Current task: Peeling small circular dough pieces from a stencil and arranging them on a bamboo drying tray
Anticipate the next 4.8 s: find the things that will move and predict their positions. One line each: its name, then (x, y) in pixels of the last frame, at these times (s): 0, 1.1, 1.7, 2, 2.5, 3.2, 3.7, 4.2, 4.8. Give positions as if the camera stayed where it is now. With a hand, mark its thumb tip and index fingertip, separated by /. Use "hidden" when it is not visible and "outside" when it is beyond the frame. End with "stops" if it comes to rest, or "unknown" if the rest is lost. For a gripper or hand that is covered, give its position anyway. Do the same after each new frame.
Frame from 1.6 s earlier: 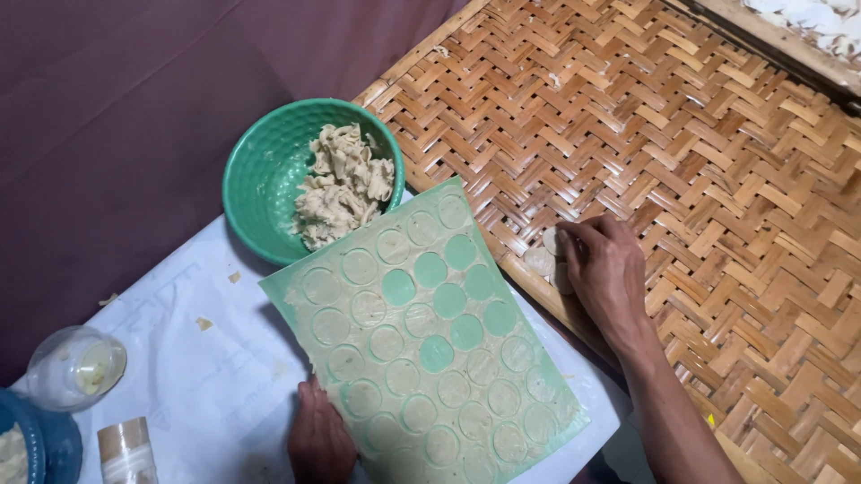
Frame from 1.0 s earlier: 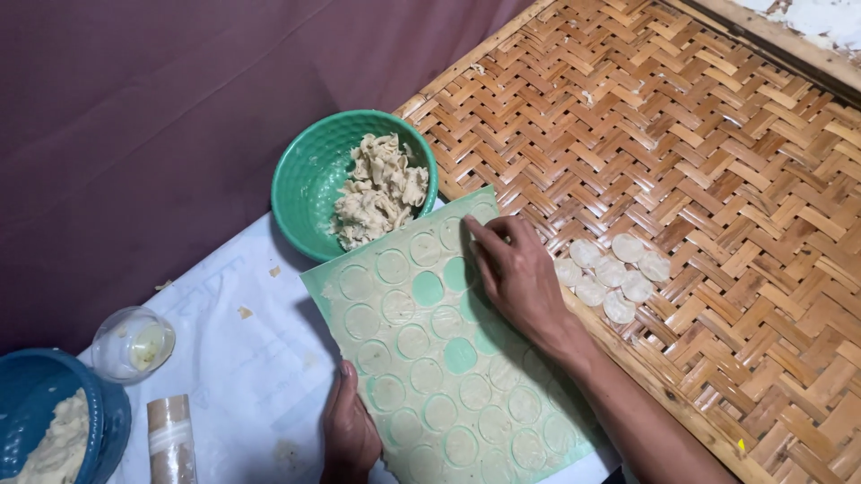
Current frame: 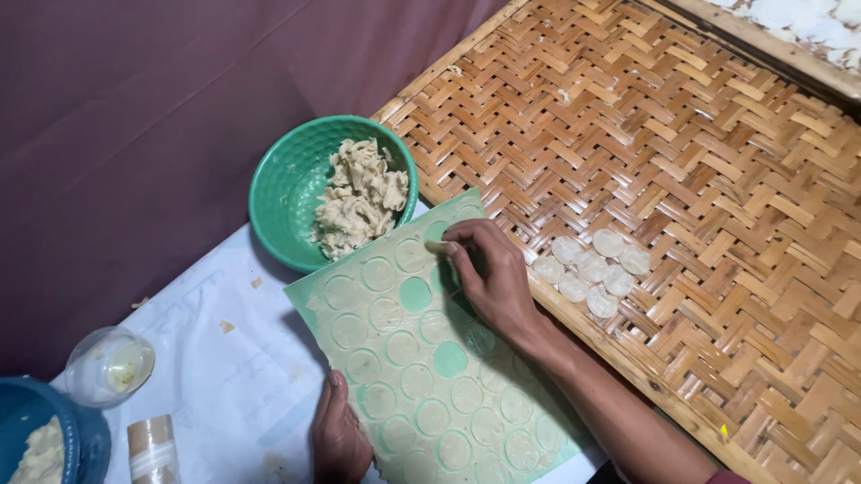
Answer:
small round dough piece: (439, 247) (586, 226) (576, 234) stops
small round dough piece: (410, 254) (412, 253) (410, 254) (412, 256) (412, 258) (409, 260) (532, 249) (523, 252) hidden
right hand: (450, 247)/(447, 242) (596, 225)/(594, 215) (583, 225)/(581, 216) (502, 259)/(493, 238) (421, 273)/(409, 244) (411, 270)/(409, 263) (541, 245)/(537, 238) (525, 248)/(527, 246) (499, 261)/(489, 231)

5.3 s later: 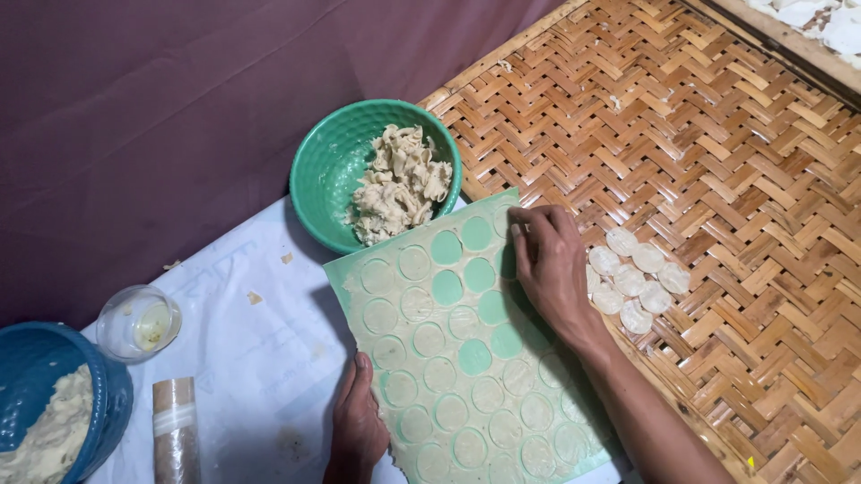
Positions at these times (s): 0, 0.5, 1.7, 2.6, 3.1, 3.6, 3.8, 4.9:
small round dough piece: (503, 221) (510, 219) (586, 246) stops
small round dough piece: (414, 262) (414, 262) (417, 264) (417, 264) (412, 266) (480, 266) (591, 223) (593, 225)
right hand: (513, 227)/(512, 215) (516, 225)/(524, 204) (594, 242)/(594, 240) (446, 290)/(428, 248) (416, 264)/(424, 257) (496, 270)/(496, 253) (601, 224)/(606, 213) (602, 229)/(608, 203)

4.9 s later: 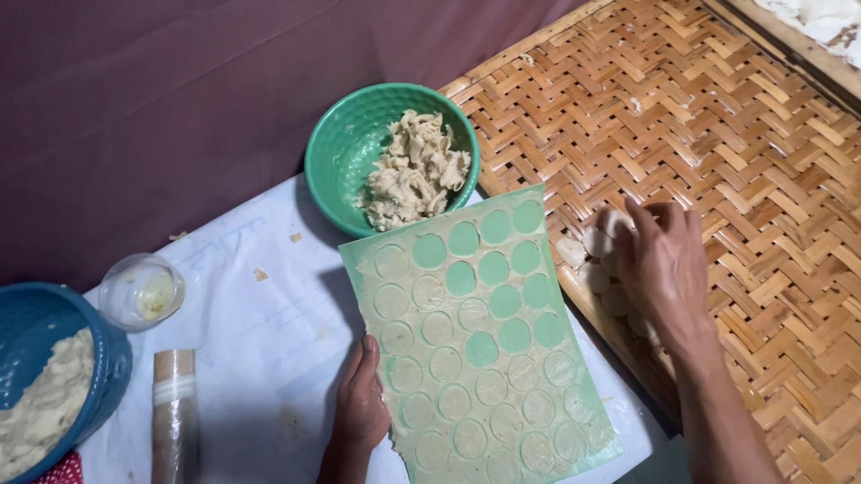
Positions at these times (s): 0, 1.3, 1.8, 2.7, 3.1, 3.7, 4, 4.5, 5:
small round dough piece: (428, 290) (425, 302) (580, 221) (557, 230) stops
small round dough piece: (391, 300) (392, 300) (392, 302) (393, 299) (395, 299) (392, 301) (390, 300) (561, 230) (578, 222)
right hand: (621, 229)/(629, 203) (432, 308)/(429, 299) (587, 218)/(587, 214) (566, 228)/(562, 190) (428, 313)/(412, 279) (396, 315)/(393, 297) (398, 315)/(389, 300) (572, 233)/(570, 222) (588, 218)/(589, 216)

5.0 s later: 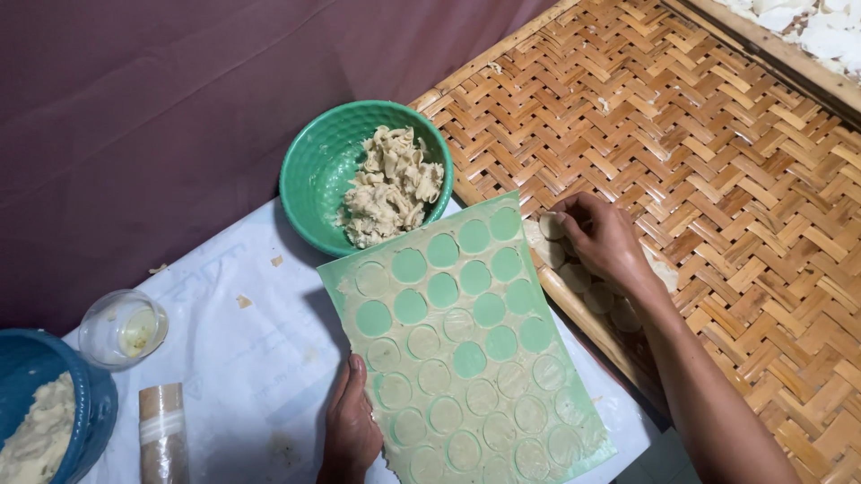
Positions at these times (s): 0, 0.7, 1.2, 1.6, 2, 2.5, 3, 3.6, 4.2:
small round dough piece: (371, 278) (373, 282) (372, 283) (357, 291) (357, 311) (570, 215) (571, 213) (563, 215) (553, 218)
right hand: (560, 220)/(561, 217) (444, 293)/(429, 261) (385, 300)/(368, 272) (374, 302)/(370, 287) (376, 320)/(363, 308) (577, 211)/(576, 204) (571, 209)/(571, 204) (540, 225)/(542, 206) (400, 376)/(379, 339)

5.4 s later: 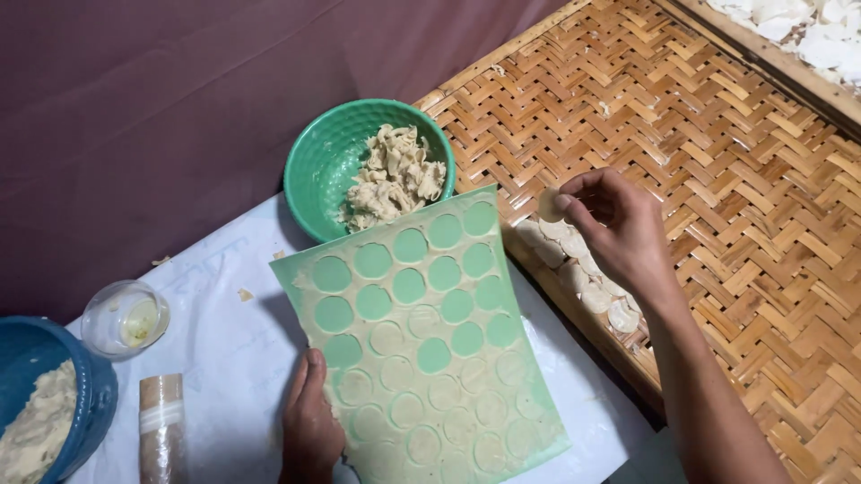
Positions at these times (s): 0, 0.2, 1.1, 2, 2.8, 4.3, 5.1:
green stencil sheet with dough: (422, 343) (401, 341) (418, 348) (421, 348) (429, 326) (441, 331) (436, 337)
small round dough piece: (552, 204) (526, 221) (516, 213) stops
small round dough piece: (424, 321) (401, 319) (415, 321) (414, 318) (473, 314) (543, 202) (529, 201)
small round dough piece: (387, 337) (365, 337) (376, 338) (376, 337) (404, 325) (411, 327) (397, 326)
small round dough piece: (397, 372) (377, 372) (390, 372) (397, 369) (414, 356) stops
left hand: (310, 359)/(339, 336) (293, 360)/(319, 332) (308, 364)/(329, 340) (316, 360)/(338, 331) (338, 345)/(355, 319) (347, 346)/(368, 322) (339, 344)/(363, 316)
right hand: (562, 206)/(566, 194) (536, 218)/(533, 215) (528, 210)/(516, 199) (425, 341)/(411, 303) (481, 317)/(481, 312) (548, 198)/(546, 194) (467, 307)/(452, 287)

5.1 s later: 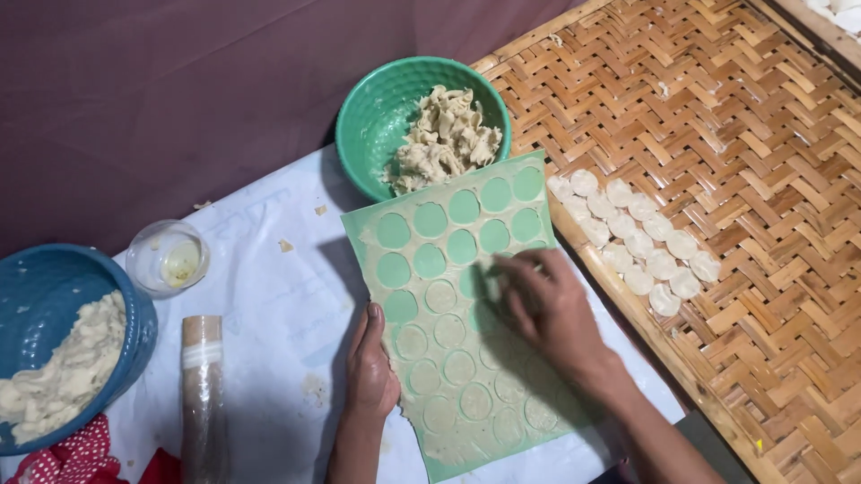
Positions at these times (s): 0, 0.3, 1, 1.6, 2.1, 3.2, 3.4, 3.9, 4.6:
green stencil sheet with dough: (471, 312) (477, 316) (471, 312) (471, 313) (472, 311) (454, 292) (453, 292) (448, 294) (450, 299)
small round dough piece: (441, 296) (440, 298) (541, 243) (611, 173) (603, 171) (603, 171) (603, 171) hidden hidden
small round dough piece: (449, 331) (449, 333) (448, 331) (448, 334) (447, 332) (433, 323) (428, 325) (555, 175) (541, 167)
left hand: (374, 308)/(398, 283) (376, 313)/(395, 291) (372, 310)/(397, 288) (371, 313)/(395, 289) (372, 311)/(393, 289) (352, 309)/(378, 284) (351, 308)/(373, 280) (347, 311)/(372, 285) (350, 313)/(368, 288)
right hand: (509, 284)/(496, 263) (458, 319)/(443, 283) (548, 256)/(549, 237) (611, 175)/(614, 170) (622, 178)/(619, 165) (443, 328)/(440, 306) (439, 343)/(432, 325) (566, 173)/(568, 165) (559, 165)/(545, 157)

